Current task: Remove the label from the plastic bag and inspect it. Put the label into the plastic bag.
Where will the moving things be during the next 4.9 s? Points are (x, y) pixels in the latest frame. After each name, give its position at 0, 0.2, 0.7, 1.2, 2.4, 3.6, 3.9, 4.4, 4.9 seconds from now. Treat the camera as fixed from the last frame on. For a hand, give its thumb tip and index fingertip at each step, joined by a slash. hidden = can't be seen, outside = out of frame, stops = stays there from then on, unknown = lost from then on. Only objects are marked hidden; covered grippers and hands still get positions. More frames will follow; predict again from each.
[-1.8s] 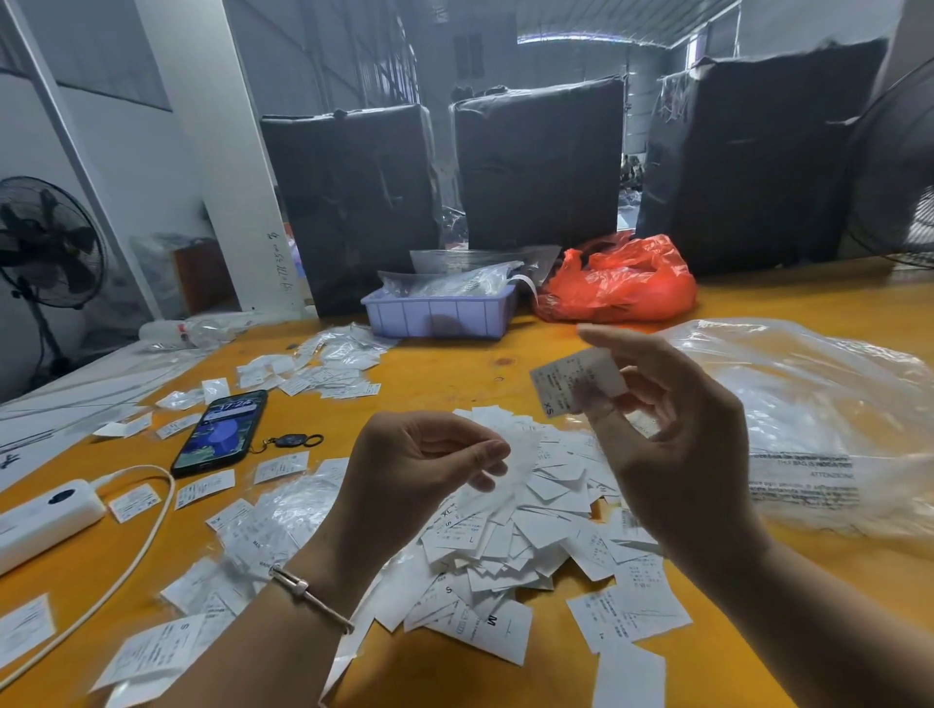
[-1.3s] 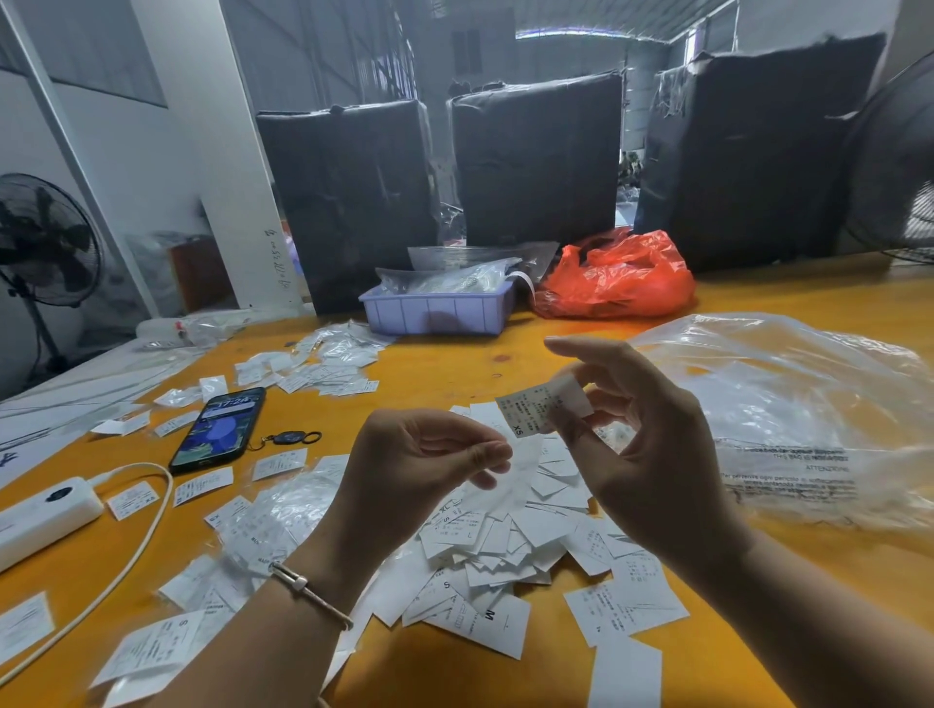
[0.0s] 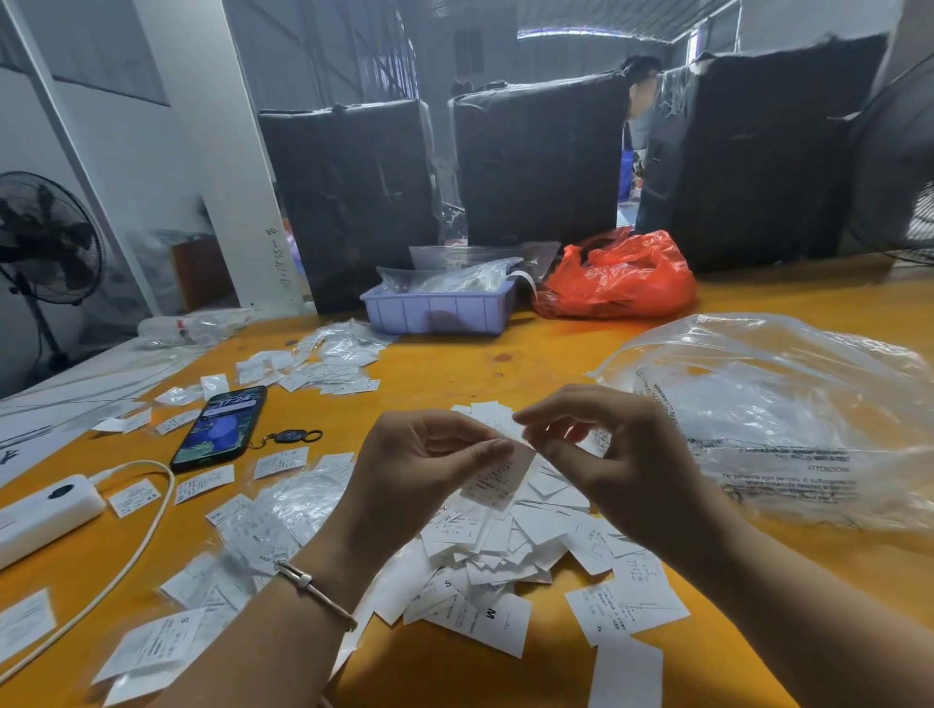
white printed paper label: hidden hidden hidden hidden hidden (547, 522) (536, 446) (571, 416) (544, 400)
small clear plastic bag: hidden hidden hidden hidden (522, 489) (478, 447) (475, 445) (493, 443) (496, 442)
left hand: (506, 451)/(507, 441) (504, 448)/(505, 439) (432, 444)/(433, 458) (383, 470)/(373, 492) (513, 461)/(513, 470) (458, 445)/(454, 446) (463, 437)/(467, 423) (487, 443)/(486, 450) (503, 451)/(507, 444)
right hand: (531, 434)/(513, 423) (514, 443)/(505, 445) (674, 406)/(663, 412) (704, 425)/(692, 433) (524, 457)/(526, 410) (531, 549)/(518, 500) (546, 440)/(545, 452) (564, 417)/(583, 416) (550, 400)/(542, 405)

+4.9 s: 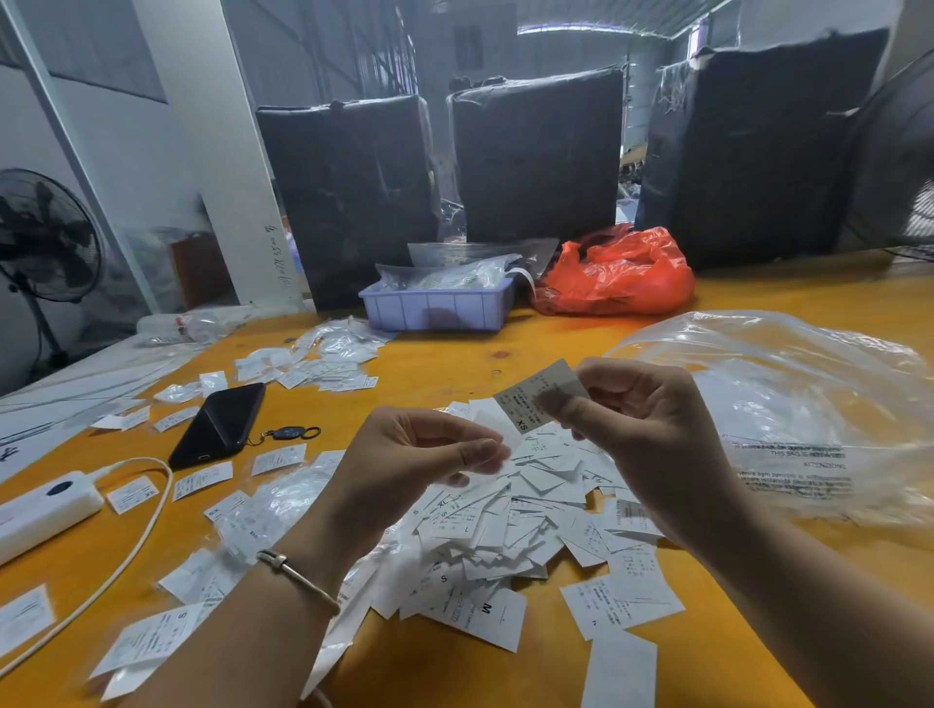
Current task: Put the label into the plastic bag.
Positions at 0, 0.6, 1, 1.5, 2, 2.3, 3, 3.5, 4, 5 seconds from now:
white printed paper label: (539, 396) (524, 397) (519, 428) (542, 417) (514, 432) (520, 440) (527, 406) (538, 397) (527, 428) (490, 480)
small clear plastic bag: (492, 438) (501, 453) (490, 463) (495, 451) (491, 455) (499, 463) (509, 475) (511, 471) (504, 479) (487, 484)
left hand: (498, 447)/(503, 440) (503, 457)/(509, 441) (498, 460)/(500, 454) (488, 425)/(506, 427) (488, 420)/(513, 412) (491, 439)/(501, 427) (502, 455)/(503, 441) (500, 450)/(501, 439) (504, 460)/(505, 450) (497, 438)/(505, 439)
right hand: (545, 396)/(537, 401) (538, 406)/(521, 395) (526, 425)/(525, 430) (545, 414)/(541, 412) (517, 438)/(510, 445) (518, 447)/(523, 460) (553, 410)/(522, 349) (562, 405)/(530, 346) (554, 428)/(509, 383) (508, 454)/(504, 426)

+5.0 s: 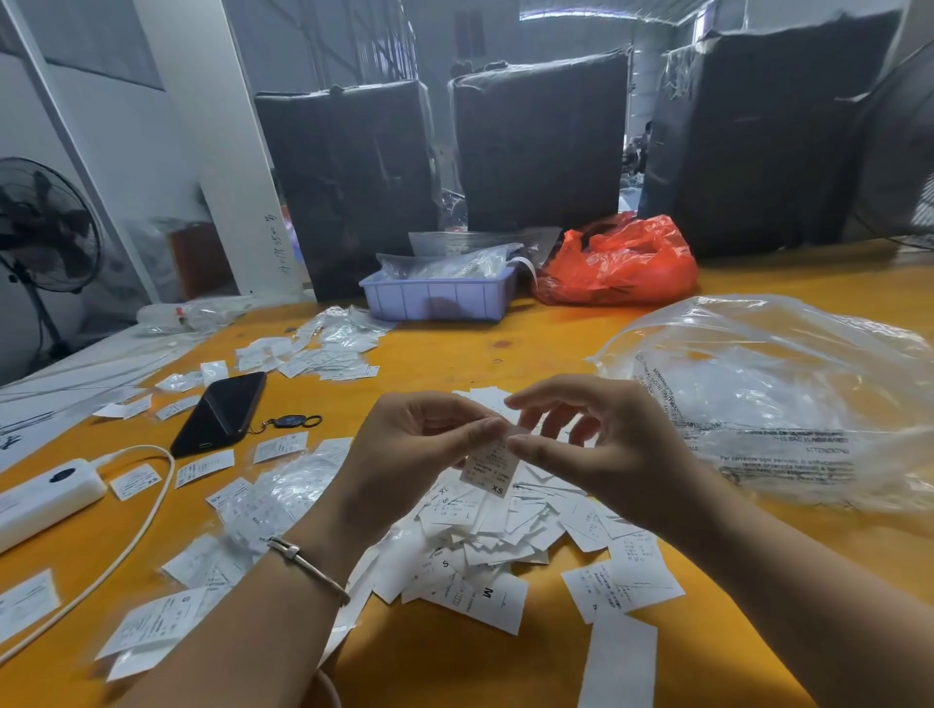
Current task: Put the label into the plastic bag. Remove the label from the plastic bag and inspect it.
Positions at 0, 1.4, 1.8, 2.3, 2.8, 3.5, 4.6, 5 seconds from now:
small clear plastic bag: hidden hidden hidden hidden (569, 437) (514, 437) (468, 427) (477, 432)
left hand: (499, 424)/(507, 425) (354, 434)/(373, 451) (413, 428)/(432, 440) (431, 437)/(455, 446) (487, 409)/(490, 407) (514, 452)/(491, 465) (475, 428)/(463, 429) (484, 441)/(469, 442)
right hand: (510, 440)/(506, 412) (718, 415)/(700, 416) (717, 407)/(708, 409) (705, 384)/(698, 398) (558, 408)/(556, 425) (529, 419)/(523, 442) (531, 475)/(524, 416) (528, 453)/(526, 450)

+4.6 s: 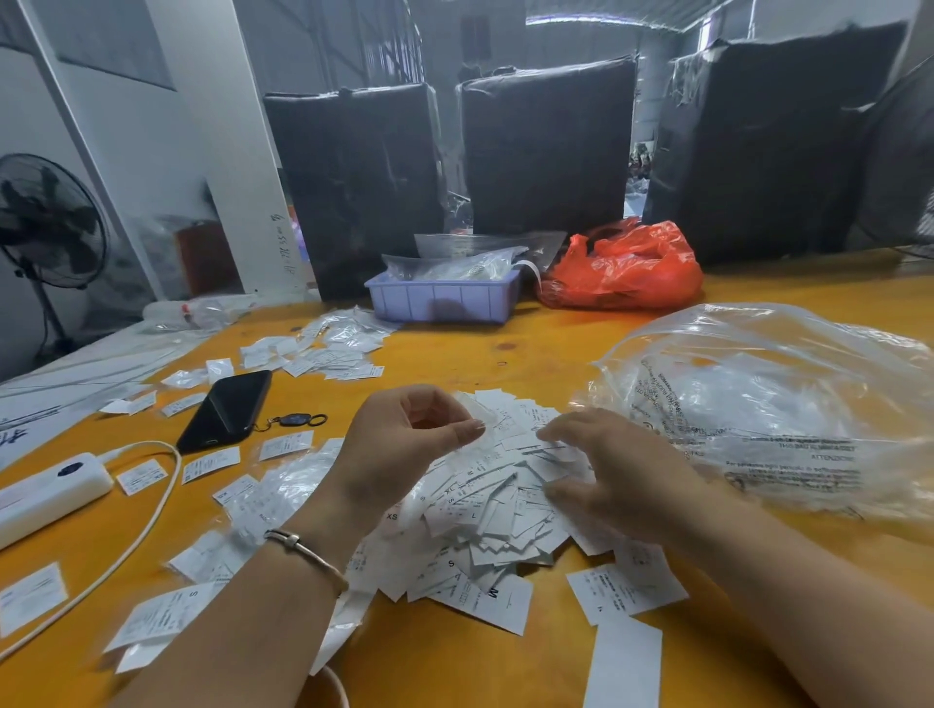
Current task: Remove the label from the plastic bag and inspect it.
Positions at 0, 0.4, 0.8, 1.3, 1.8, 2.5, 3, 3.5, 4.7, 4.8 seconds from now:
white printed paper label: (555, 467) (556, 467) (556, 418) (583, 392) (576, 385) (551, 397) (553, 398) (558, 390) (522, 430) (519, 431)
small clear plastic bag: (476, 428) (484, 433) (489, 435) (498, 428) (513, 435) (511, 435) (510, 437) (509, 436) (503, 477) (503, 476)
left hand: (482, 429)/(470, 430) (491, 442)/(476, 443) (487, 432)/(482, 440) (499, 443)/(491, 439) (507, 437)/(504, 442) (515, 444)/(510, 442) (514, 441)/(507, 444) (514, 441)/(510, 443) (519, 451)/(517, 448) (517, 452)/(516, 444)
right hand: (537, 478)/(530, 418) (534, 455)/(532, 452) (570, 406)/(567, 414) (568, 385)/(561, 385) (577, 377)/(588, 281) (560, 391)/(557, 389) (561, 391)/(558, 390) (571, 387)/(569, 389) (546, 413)/(530, 382) (542, 416)/(531, 400)

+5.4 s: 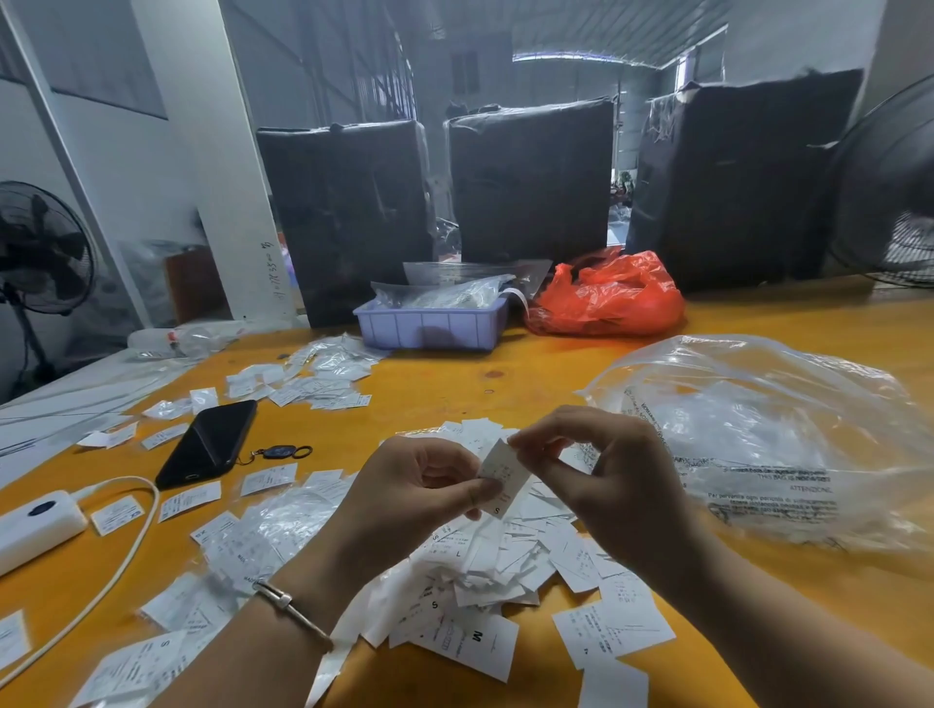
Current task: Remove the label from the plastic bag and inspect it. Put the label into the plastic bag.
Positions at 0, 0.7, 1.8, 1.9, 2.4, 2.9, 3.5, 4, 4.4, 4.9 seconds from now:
white printed paper label: (501, 477) (482, 511) hidden hidden hidden hidden hidden hidden hidden hidden
left hand: (500, 486)/(496, 484) (497, 481)/(496, 484) (334, 504)/(352, 511) (336, 511)/(355, 527) (389, 486)/(430, 497) (421, 486)/(453, 509) (432, 484)/(458, 507) (436, 487)/(461, 508) (440, 482)/(465, 498) (493, 490)/(501, 468)
right hand: (521, 452)/(509, 443) (505, 477)/(508, 476) (668, 438)/(677, 406) (675, 444)/(679, 422) (691, 445)/(681, 434) (679, 413)/(666, 420) (678, 438)/(664, 420) (691, 439)/(679, 430) (658, 397)/(649, 411) (508, 473)/(505, 491)

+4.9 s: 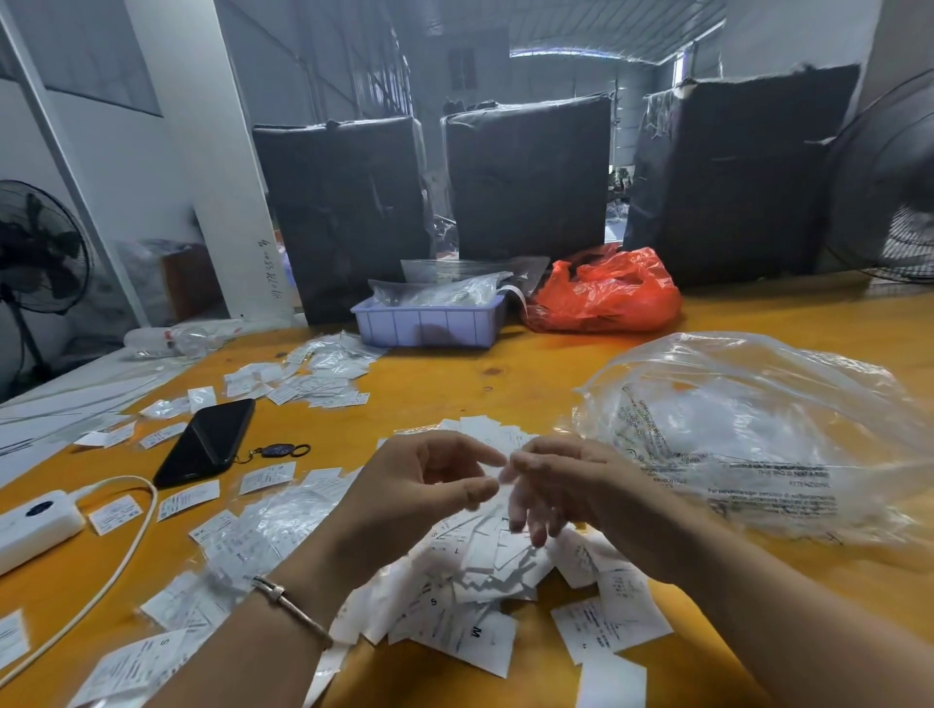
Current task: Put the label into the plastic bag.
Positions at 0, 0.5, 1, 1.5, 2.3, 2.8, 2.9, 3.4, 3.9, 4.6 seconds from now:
white printed paper label: hidden hidden (551, 498) (553, 494) (558, 402) (540, 423) (540, 426) (539, 438) (543, 438) (514, 443)
small clear plastic bag: (527, 504) (510, 494) (471, 461) (473, 458) (487, 461) (492, 462) (491, 463) (495, 478) (491, 477) (483, 489)
left hand: (491, 488)/(499, 466) (503, 510)/(500, 509) (468, 463)/(456, 469) (480, 477)/(467, 476) (495, 482)/(485, 466) (500, 487)/(492, 467) (499, 489)/(491, 470) (500, 503)/(492, 482) (492, 490)/(487, 472) (489, 482)/(494, 472)
right hand: (506, 470)/(503, 488) (508, 476)/(514, 490) (521, 518)/(517, 476) (521, 474)/(527, 482) (548, 410)/(542, 404) (541, 418)/(534, 436) (540, 425)/(529, 438) (549, 439)/(528, 445) (553, 447)/(534, 448) (539, 431)/(532, 405)

